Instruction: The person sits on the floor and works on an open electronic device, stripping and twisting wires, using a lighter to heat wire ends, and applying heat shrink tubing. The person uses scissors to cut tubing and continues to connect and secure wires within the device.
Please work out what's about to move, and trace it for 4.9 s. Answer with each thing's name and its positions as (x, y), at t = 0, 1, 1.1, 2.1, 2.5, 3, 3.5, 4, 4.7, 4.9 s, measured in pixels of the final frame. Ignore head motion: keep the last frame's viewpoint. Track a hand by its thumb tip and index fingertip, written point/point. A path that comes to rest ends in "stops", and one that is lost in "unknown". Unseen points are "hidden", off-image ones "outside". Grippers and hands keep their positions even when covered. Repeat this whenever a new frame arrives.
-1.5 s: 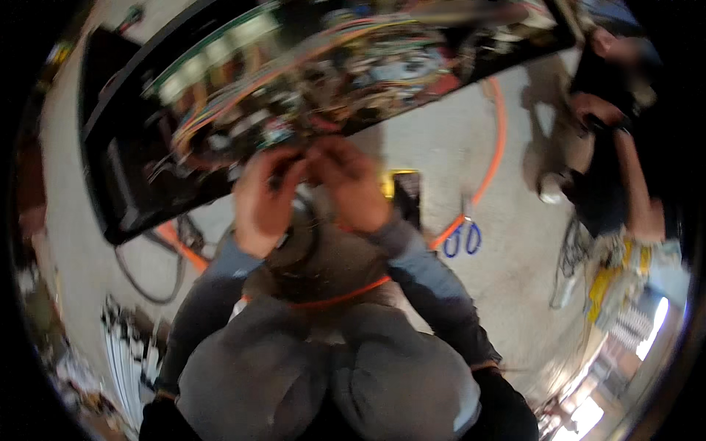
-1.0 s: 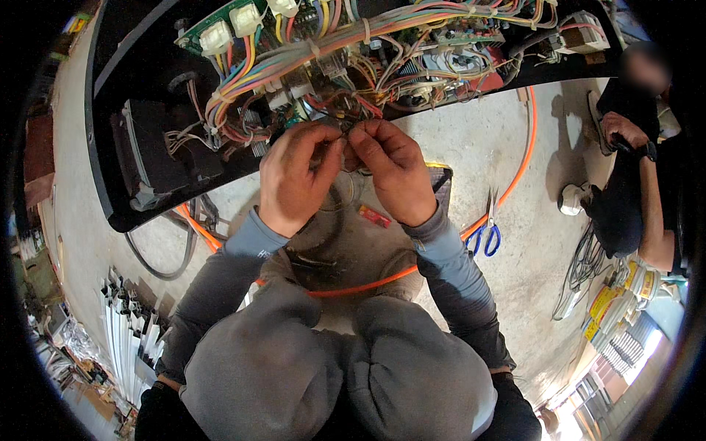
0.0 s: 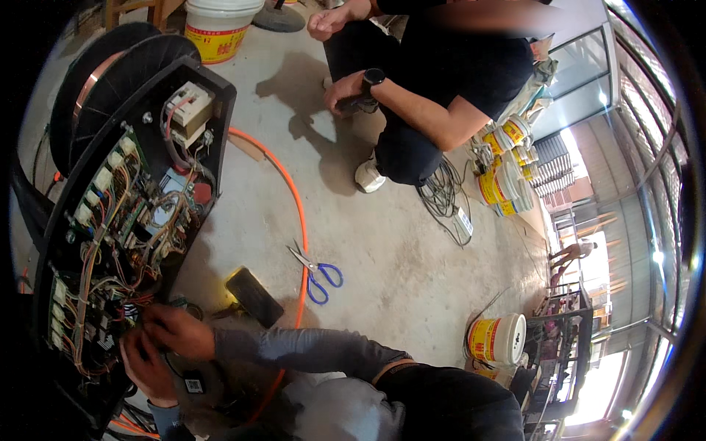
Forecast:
thin dark spliced wires: (138, 323) (156, 314) (157, 314) (142, 316) (136, 317) (145, 308) (156, 298) (149, 303) (134, 305) (130, 306)
left hand: (139, 337)/(138, 329) (147, 336)/(140, 330) (149, 334)/(142, 329) (146, 335)/(145, 329) (142, 332)/(139, 326) (147, 333)/(130, 318) (150, 334)/(136, 327) (143, 333)/(132, 324) (135, 331)/(118, 318) (140, 331)/(130, 320)
right hand: (152, 329)/(149, 324) (159, 326)/(155, 322) (160, 325)/(156, 320) (165, 332)/(151, 320) (160, 332)/(152, 321) (169, 328)/(156, 323) (170, 316)/(155, 307) (162, 318)/(152, 315) (145, 330)/(138, 319) (152, 323)/(142, 310)

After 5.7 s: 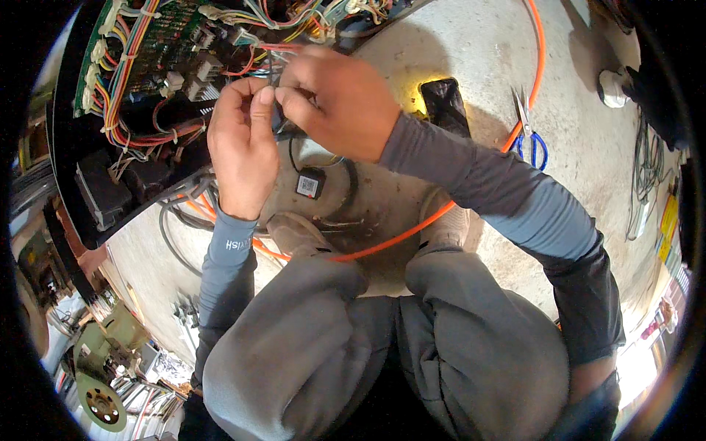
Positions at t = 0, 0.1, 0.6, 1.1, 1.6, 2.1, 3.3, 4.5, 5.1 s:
black electrical tape roll: (352, 106) (352, 106) (351, 105) (360, 156) (355, 166) (360, 186) (345, 68) (299, 71) hidden
thin dark spliced wires: (272, 82) (280, 82) (284, 74) (287, 89) (287, 89) (287, 89) (286, 87) (285, 82) (279, 77)
left hand: (267, 92)/(265, 90) (272, 92)/(270, 89) (274, 90)/(272, 87) (360, 189)/(349, 156) (340, 180)/(334, 160) (330, 176)/(327, 165) (272, 96)/(267, 87) (266, 98)/(263, 93) (275, 92)/(270, 88)
right hand: (290, 98)/(299, 92) (295, 103)/(305, 95) (371, 114)/(361, 105) (387, 184)/(380, 161) (377, 197)/(367, 172) (351, 161)/(344, 167) (335, 77)/(334, 59) (307, 71)/(281, 49) (346, 72)/(298, 53)

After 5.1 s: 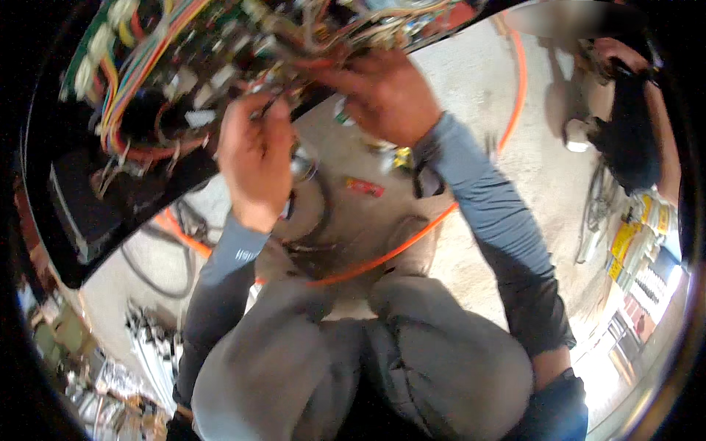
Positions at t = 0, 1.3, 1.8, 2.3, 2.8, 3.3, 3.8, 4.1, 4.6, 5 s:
thin dark spliced wires: (278, 93) hidden (307, 113) hidden hidden hidden hidden hidden hidden hidden
left hand: (278, 110)/(271, 104) (267, 127)/(267, 114) (292, 124)/(296, 107) (308, 97)/(311, 90) (257, 112)/(265, 109) (267, 120)/(260, 103) (249, 117)/(261, 103) (259, 112)/(273, 95) (304, 89)/(314, 75) (293, 136)/(294, 119)
right hand: (350, 102)/(310, 74) (309, 144)/(309, 115) (328, 131)/(335, 115) (340, 111)/(345, 85) (284, 113)/(287, 82) (276, 120)/(282, 78) (282, 121)/(290, 84) (290, 125)/(293, 83) (292, 115)/(311, 110) (330, 149)/(334, 134)

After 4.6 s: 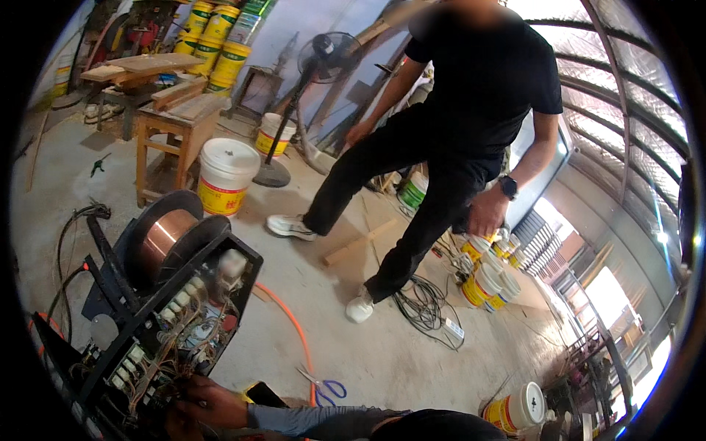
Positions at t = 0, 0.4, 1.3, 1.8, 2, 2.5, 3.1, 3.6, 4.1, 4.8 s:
black electrical tape roll: hidden hidden (187, 402) (176, 391) (177, 393) (177, 394) (178, 396) (173, 393) (177, 398) (190, 399)
left hand: (179, 392)/(179, 383) (189, 419)/(184, 410) (183, 410)/(180, 407) (186, 411)/(177, 403) (191, 417)/(181, 405) (187, 414)/(181, 401) (186, 413)/(182, 409) (185, 411)/(178, 404) (192, 414)/(183, 404) (182, 405)/(182, 405)
right hand: (183, 406)/(190, 402) (209, 418)/(206, 410) (195, 410)/(189, 402) (196, 412)/(183, 395) (192, 413)/(190, 398) (200, 411)/(199, 398) (196, 407)/(192, 400) (190, 402)/(184, 399) (179, 406)/(175, 387) (198, 409)/(191, 396)

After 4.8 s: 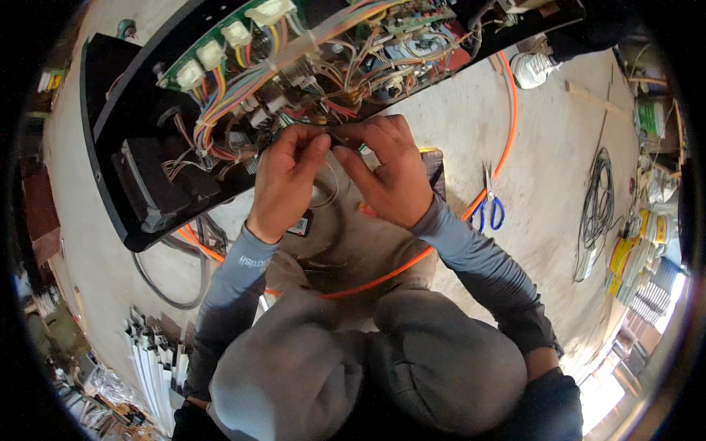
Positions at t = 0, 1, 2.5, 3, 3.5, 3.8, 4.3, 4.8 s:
black electrical tape roll: (342, 137) (316, 113) hidden (324, 138) (312, 136) (320, 137) (360, 142) (321, 178)
thin dark spliced wires: (330, 135) (330, 122) (349, 136) (330, 146) (329, 152) (329, 144) (329, 130) (337, 144)
left hand: (322, 141)/(323, 140) (319, 124)/(308, 107) (342, 152)/(337, 144) (320, 162)/(318, 157) (318, 158)/(318, 142) (321, 155)/(327, 136) (328, 144)/(331, 133) (322, 166)/(330, 147)
right hand: (345, 155)/(348, 132) (344, 128)/(340, 128) (358, 159)/(354, 143) (348, 142)/(344, 138) (336, 156)/(326, 126) (324, 160)/(331, 138) (366, 166)/(372, 154) (334, 211)/(328, 186)

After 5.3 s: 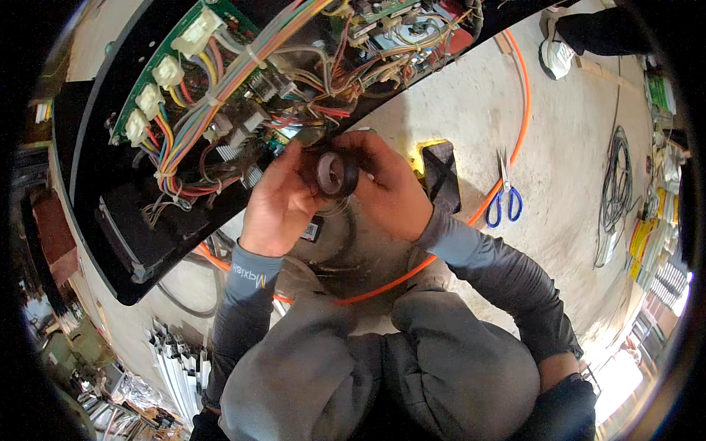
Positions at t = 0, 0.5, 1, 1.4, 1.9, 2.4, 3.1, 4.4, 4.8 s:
black electrical tape roll: (335, 173) (308, 181) (322, 192) (326, 188) (352, 171) (355, 152) hidden (308, 140) (296, 150)
thin dark spliced wires: (323, 141) (325, 148) (319, 152) (321, 158) (323, 156) (323, 151) (327, 154) (324, 148) (315, 153)
left hand: (290, 151)/(318, 134) (301, 174)/(318, 154) (315, 183)/(328, 154) (316, 181)/(322, 153) (304, 151)/(329, 146) (298, 159)/(316, 157) (331, 162)/(351, 157) (347, 160)/(340, 140) (353, 170)/(340, 145)
right hand: (344, 175)/(341, 142) (340, 165)/(330, 145) (338, 171)/(332, 159) (336, 193)/(350, 169) (349, 184)/(354, 169) (340, 160)/(338, 148) (317, 133)/(304, 125) (333, 143)/(319, 130) (307, 138)/(312, 131)

